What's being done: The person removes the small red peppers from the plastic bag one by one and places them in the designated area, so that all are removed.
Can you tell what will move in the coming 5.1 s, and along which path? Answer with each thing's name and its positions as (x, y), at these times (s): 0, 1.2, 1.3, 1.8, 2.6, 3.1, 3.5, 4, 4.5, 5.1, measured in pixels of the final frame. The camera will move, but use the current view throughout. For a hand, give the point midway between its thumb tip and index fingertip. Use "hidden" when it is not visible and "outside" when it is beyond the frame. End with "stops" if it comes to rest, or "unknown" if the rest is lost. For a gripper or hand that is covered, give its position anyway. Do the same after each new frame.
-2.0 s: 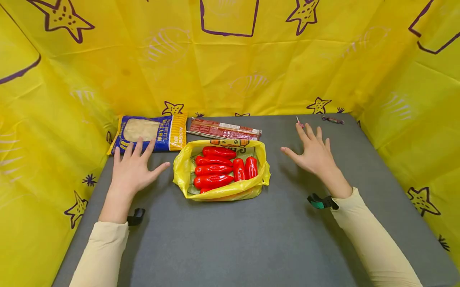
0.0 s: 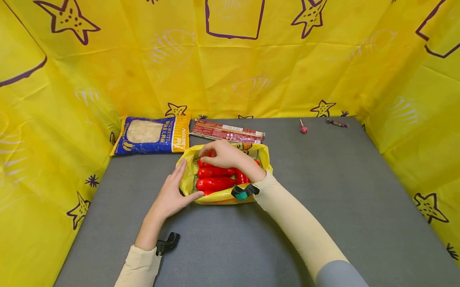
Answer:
small red pepper: hidden (220, 155) (220, 155) (220, 155) (222, 156) (224, 155) (225, 153) (223, 149) (235, 145) (263, 146)
left hand: (191, 176) (193, 181) (193, 181) (193, 182) (193, 183) (191, 182) (191, 184) stops
right hand: (198, 159) (205, 153) (205, 153) (205, 153) (206, 153) (208, 151) (208, 149) (207, 141) (222, 133) (257, 129)

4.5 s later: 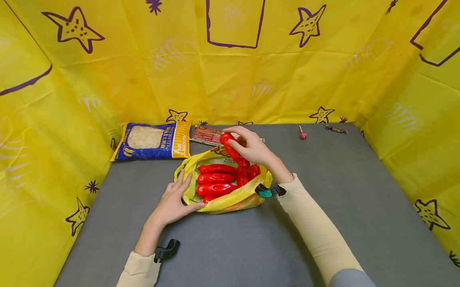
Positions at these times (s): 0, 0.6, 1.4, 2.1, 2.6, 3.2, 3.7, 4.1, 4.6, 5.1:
small red pepper: (234, 150) (263, 151) (288, 160) (289, 158) (288, 156) (288, 155) (283, 154) stops
right hand: (222, 138) (256, 135) (288, 144) (289, 144) (290, 144) (288, 144) (283, 145) (284, 145) (287, 144) (283, 133)

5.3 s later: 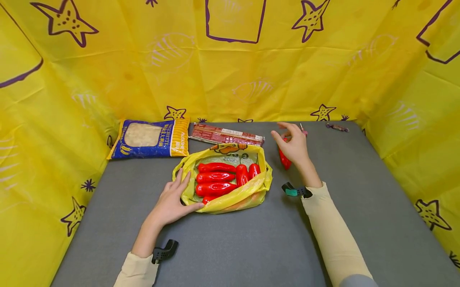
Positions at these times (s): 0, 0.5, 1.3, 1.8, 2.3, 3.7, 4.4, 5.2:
right hand: (273, 128) (236, 135) (204, 147) (197, 165) (199, 168) (199, 169) (202, 169) (204, 166)

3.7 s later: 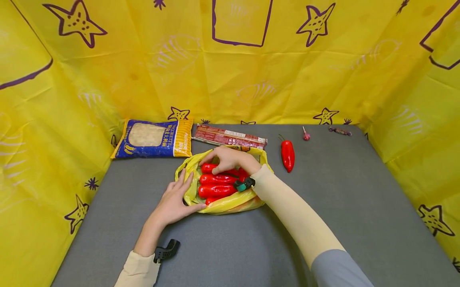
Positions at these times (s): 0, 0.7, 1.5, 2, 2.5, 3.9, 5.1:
small red pepper: (220, 170) (222, 170) (225, 168) (229, 165) (233, 163) (278, 165) (311, 163)
right hand: (202, 170) (205, 169) (207, 166) (213, 161) (218, 154) (271, 152) (310, 147)

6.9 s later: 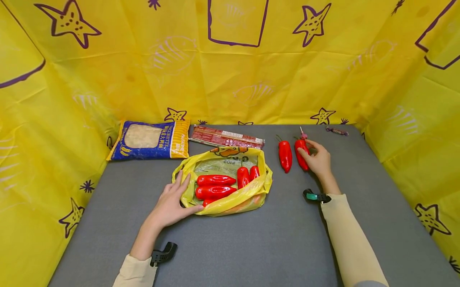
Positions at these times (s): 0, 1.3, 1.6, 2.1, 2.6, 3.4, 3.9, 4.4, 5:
right hand: (302, 145) (292, 129) (275, 128) (242, 131) (222, 139) (202, 161) (197, 177) stops

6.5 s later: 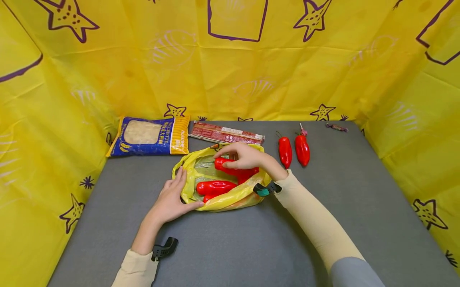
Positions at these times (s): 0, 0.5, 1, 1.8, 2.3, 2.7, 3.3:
small red pepper: (233, 167) (238, 165) (248, 157) (283, 153) (302, 152) (319, 151) (323, 153)
right hand: (216, 162) (223, 157) (239, 145) (280, 137) (303, 137) (321, 136) (325, 138)

